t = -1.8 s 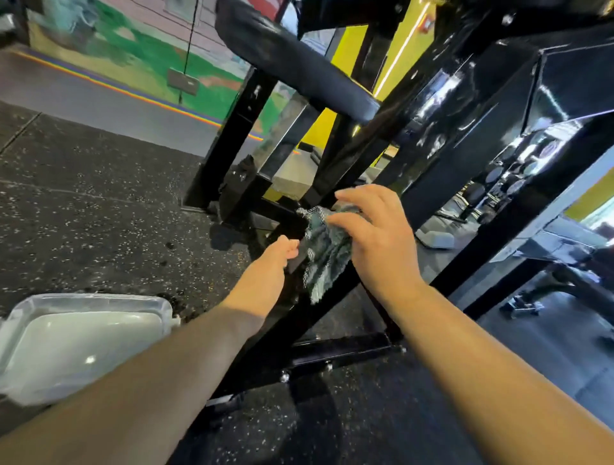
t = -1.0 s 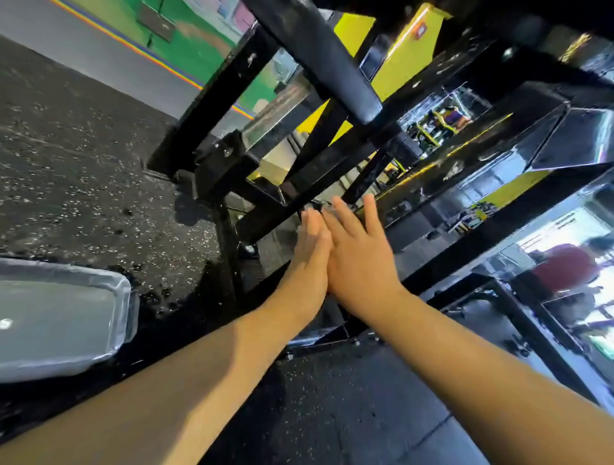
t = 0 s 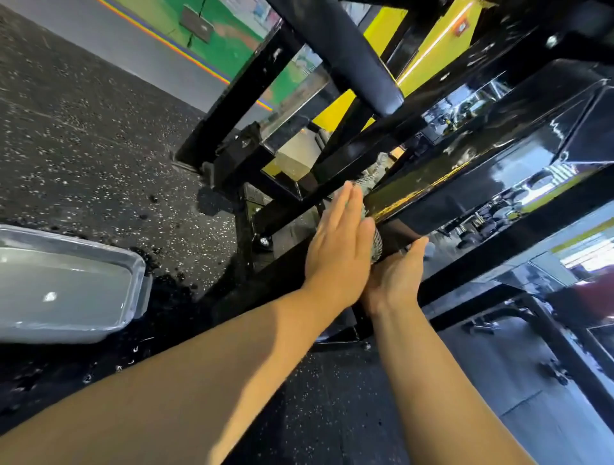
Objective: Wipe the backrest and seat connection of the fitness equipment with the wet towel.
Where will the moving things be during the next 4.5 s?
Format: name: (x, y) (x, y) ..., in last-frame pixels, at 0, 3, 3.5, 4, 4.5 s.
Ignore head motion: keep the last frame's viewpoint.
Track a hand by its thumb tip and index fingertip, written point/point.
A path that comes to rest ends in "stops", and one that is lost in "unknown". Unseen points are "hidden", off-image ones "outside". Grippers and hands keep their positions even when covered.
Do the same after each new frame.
green-gray towel: (370, 216) (204, 332) (306, 266) (497, 142) (552, 100)
left hand: (363, 213)/(354, 177) (197, 313)/(199, 313) unknown
right hand: (419, 234)/(371, 220) (315, 305)/(295, 296) unknown

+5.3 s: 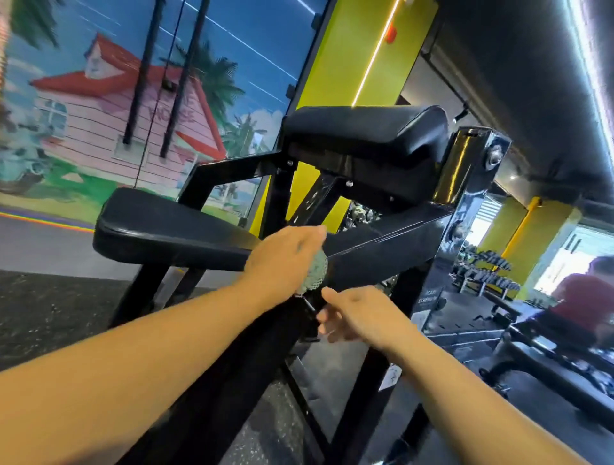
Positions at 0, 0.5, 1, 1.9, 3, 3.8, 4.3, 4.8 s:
green-gray towel: (314, 271) (328, 267) (295, 297) (233, 355) (236, 345) (185, 440) outside outside
left hand: (324, 233)/(322, 229) (320, 240)/(320, 250) (427, 216)/(427, 213) (233, 355)/(225, 313) (238, 343)/(240, 301) (178, 403)/(204, 393) outside outside
right hand: (322, 281)/(320, 315) (412, 226)/(401, 217) (440, 252)/(440, 238) (300, 292)/(338, 274) (284, 271)/(283, 244) (211, 428)/(239, 383) outside outside

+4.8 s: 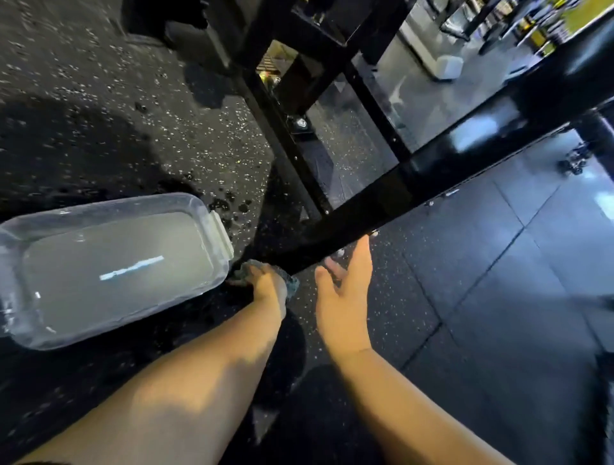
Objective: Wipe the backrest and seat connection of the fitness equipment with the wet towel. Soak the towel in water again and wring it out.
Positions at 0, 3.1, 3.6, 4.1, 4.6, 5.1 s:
green-gray towel: (275, 276) (80, 230) (124, 271) (121, 270) (145, 218) (106, 168)
right hand: (320, 264)/(361, 225) (39, 212)/(62, 223) (146, 261)/(142, 266) (148, 252)/(154, 247) (161, 245)/(154, 206) (113, 162)/(107, 130)

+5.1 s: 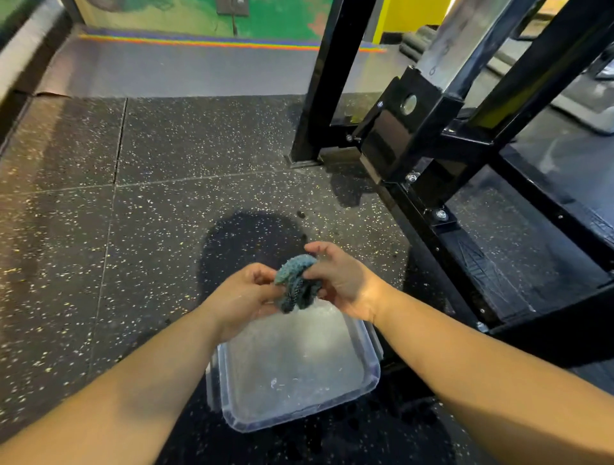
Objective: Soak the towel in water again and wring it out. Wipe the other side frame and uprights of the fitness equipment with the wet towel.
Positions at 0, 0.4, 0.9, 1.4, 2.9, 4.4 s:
green-gray towel: (297, 281) (287, 301) hidden hidden hidden (493, 204)
left hand: (288, 292)/(282, 279) (312, 320)/(314, 304) (294, 351)/(293, 349) (279, 334)/(287, 329) outside (503, 171)/(483, 195)
right hand: (302, 276)/(301, 252) (293, 297)/(283, 276) (290, 324)/(280, 300) (293, 332)/(295, 332) outside outside

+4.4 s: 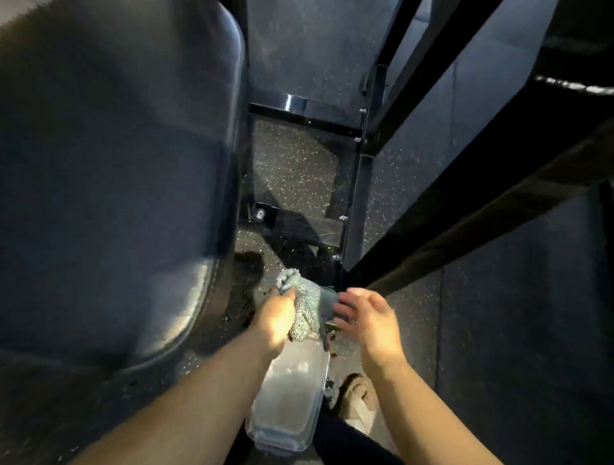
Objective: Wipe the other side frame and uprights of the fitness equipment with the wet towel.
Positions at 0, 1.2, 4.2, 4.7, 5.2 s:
green-gray towel: (307, 305) (367, 247) (464, 157) (400, 212) (356, 255)
left hand: (295, 285)/(296, 290) (371, 257)/(365, 245) (481, 190)/(489, 144) (403, 234)/(403, 210) (355, 271)/(356, 264)
right hand: (349, 296)/(346, 292) (445, 254)/(429, 264) (512, 213)/(535, 198) (419, 265)/(443, 250) (376, 292)/(382, 284)

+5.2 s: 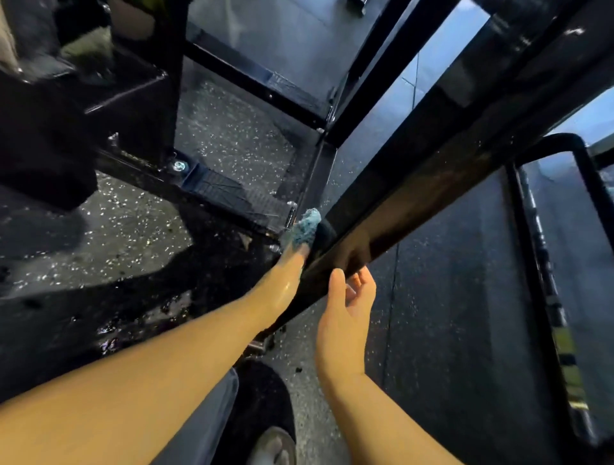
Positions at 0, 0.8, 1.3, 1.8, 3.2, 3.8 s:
green-gray towel: (305, 230) (268, 284) (263, 211) (275, 210) (248, 186) hidden
left hand: (301, 250)/(302, 247) (275, 284)/(279, 293) (251, 195)/(273, 212) (197, 202)/(204, 183) (174, 200)/(186, 178) (188, 201)/(201, 181)
right hand: (333, 273)/(344, 260) (324, 285)/(320, 294) (243, 199)/(270, 190) (252, 192)/(271, 188) (258, 194)/(257, 179) (262, 207)/(269, 195)

